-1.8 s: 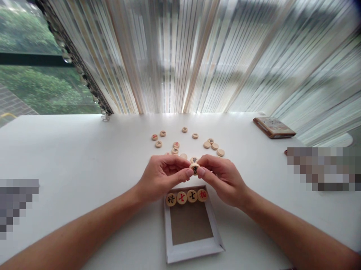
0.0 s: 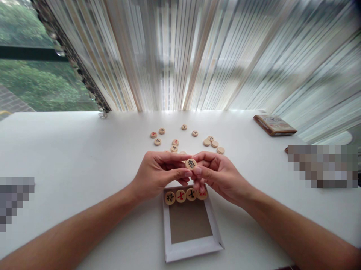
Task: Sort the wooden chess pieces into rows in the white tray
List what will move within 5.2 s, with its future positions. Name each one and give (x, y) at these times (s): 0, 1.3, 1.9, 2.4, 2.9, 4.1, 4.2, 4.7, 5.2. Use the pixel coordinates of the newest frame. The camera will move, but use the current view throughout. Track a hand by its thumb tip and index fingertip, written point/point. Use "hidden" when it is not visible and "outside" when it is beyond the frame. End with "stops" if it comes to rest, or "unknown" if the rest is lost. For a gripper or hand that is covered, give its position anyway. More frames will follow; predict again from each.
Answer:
round wooden chess piece with black elephant character: (191, 164) (196, 169) (195, 172) (194, 172) (194, 168) (192, 168) (193, 168) (194, 167) (198, 174)
left hand: (196, 174)/(194, 158) (193, 178)/(202, 164) (193, 181)/(204, 168) (193, 179)/(201, 167) (193, 173)/(200, 162) (191, 172)/(191, 158) (192, 174)/(194, 161) (194, 176)/(198, 159) (197, 181)/(202, 172)
right hand: (193, 170)/(191, 165) (189, 183)/(195, 172) (190, 180)/(199, 178) (192, 175)/(197, 177) (193, 179)/(193, 170) (191, 178)/(191, 165) (190, 181)/(191, 165) (192, 170)/(196, 179) (187, 182)/(201, 184)

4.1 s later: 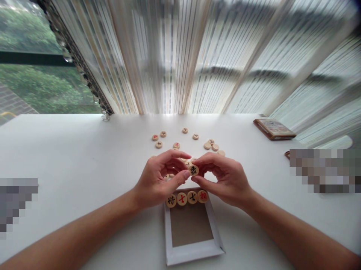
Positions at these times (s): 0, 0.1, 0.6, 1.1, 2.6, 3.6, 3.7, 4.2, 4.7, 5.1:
round wooden chess piece with black elephant character: (193, 170) (194, 170) (195, 169) (199, 177) (198, 177) (188, 201) (184, 209) (175, 226) (173, 219) (172, 218)
left hand: (193, 175)/(192, 161) (193, 177)/(195, 164) (196, 178)/(199, 162) (198, 184)/(203, 175) (199, 186)/(199, 173) (170, 158)/(177, 157) (171, 159)/(178, 158) stops
right hand: (192, 180)/(192, 167) (191, 183)/(192, 168) (194, 172)/(197, 182) (188, 185)/(202, 186) (197, 177)/(200, 187) (191, 205)/(186, 200) (189, 214)/(182, 209) (177, 229)/(173, 228) (176, 224)/(177, 227) (174, 222)/(177, 227)

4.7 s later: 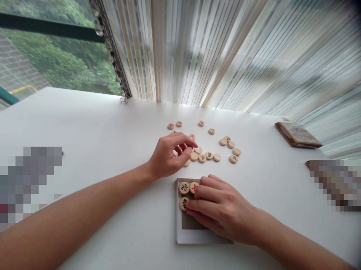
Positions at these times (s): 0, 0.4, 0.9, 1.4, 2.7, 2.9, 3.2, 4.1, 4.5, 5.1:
left hand: (190, 148)/(197, 150) (190, 148)/(197, 150) (190, 148)/(197, 150) (189, 147)/(196, 149) (189, 147)/(195, 147) (189, 147)/(195, 148) (189, 147)/(195, 148) (205, 161)/(208, 159) stops
right hand: (189, 208)/(188, 211) (187, 206)/(188, 211) (186, 206)/(186, 209) (192, 205)/(193, 207) (209, 159)/(209, 155) (210, 159)/(213, 159) (210, 156)/(209, 152) (208, 164)/(207, 155) stops

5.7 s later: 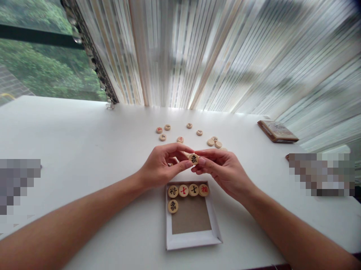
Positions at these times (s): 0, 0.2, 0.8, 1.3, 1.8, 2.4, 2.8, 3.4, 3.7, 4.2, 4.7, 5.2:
round wooden chess piece with black elephant character: (193, 158) (194, 158) (195, 159) (196, 161) (196, 165) (197, 161) (200, 165) (197, 167) (198, 163) (199, 165) (199, 165) (196, 163)
left hand: (195, 164)/(195, 155) (195, 166)/(196, 155) (196, 167)/(197, 156) (197, 168)/(197, 158) (198, 171)/(200, 166) (196, 168)/(199, 158) (197, 171)/(202, 164) (199, 174)/(202, 164) (197, 170)/(201, 160) (197, 172)/(203, 163) (197, 170)/(198, 163) (195, 169)/(199, 159)
right hand: (198, 160)/(195, 153) (198, 159)/(194, 153) (194, 168)/(194, 156) (194, 173)/(193, 157) (193, 169)/(194, 164) (194, 173)/(194, 160) (191, 175)/(195, 168) (195, 165)/(194, 169) (193, 171)/(192, 164) (192, 171)/(192, 168) (194, 170)/(189, 167) (199, 167)/(187, 159)

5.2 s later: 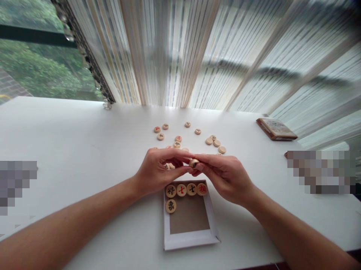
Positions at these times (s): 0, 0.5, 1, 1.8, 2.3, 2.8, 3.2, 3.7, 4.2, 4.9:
left hand: (192, 169)/(196, 158) (192, 166)/(192, 155) (192, 168)/(193, 155) (192, 169)/(194, 157) (195, 174)/(198, 163) (196, 175)/(199, 162) (196, 173)/(198, 163) (197, 174)/(199, 166) (196, 173)/(199, 165) (189, 165)/(192, 164)
right hand: (197, 166)/(184, 158) (194, 168)/(192, 155) (193, 167)/(190, 157) (193, 163)/(193, 171) (187, 176)/(192, 174) (195, 163)/(194, 174) (190, 172)/(192, 172) (189, 174)/(193, 175) (191, 172)/(192, 174) (194, 169)/(188, 161)

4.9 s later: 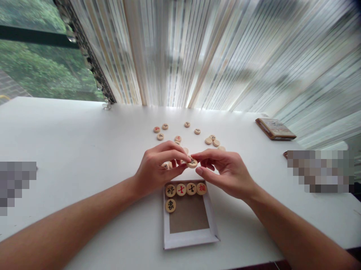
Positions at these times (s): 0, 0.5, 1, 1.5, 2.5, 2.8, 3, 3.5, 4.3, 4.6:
round wooden chess piece with black elephant character: (192, 163) (194, 171) (176, 204) (171, 207) stops
left hand: (189, 165)/(192, 164) (187, 170)/(194, 171) (173, 154)/(182, 152) (173, 155)/(182, 154) (173, 155)/(182, 153) (165, 143)/(171, 139) (156, 131)/(160, 127) (154, 132)/(159, 131) (158, 136)/(163, 137) (158, 136)/(162, 137)
right hand: (194, 168)/(188, 161) (195, 176)/(192, 170) (179, 209)/(177, 203) (175, 211)/(175, 210) (181, 200)/(181, 200) (201, 157)/(202, 163) (205, 148)/(204, 152) (212, 139)/(209, 140) (207, 144)/(205, 147) (207, 144)/(205, 148)

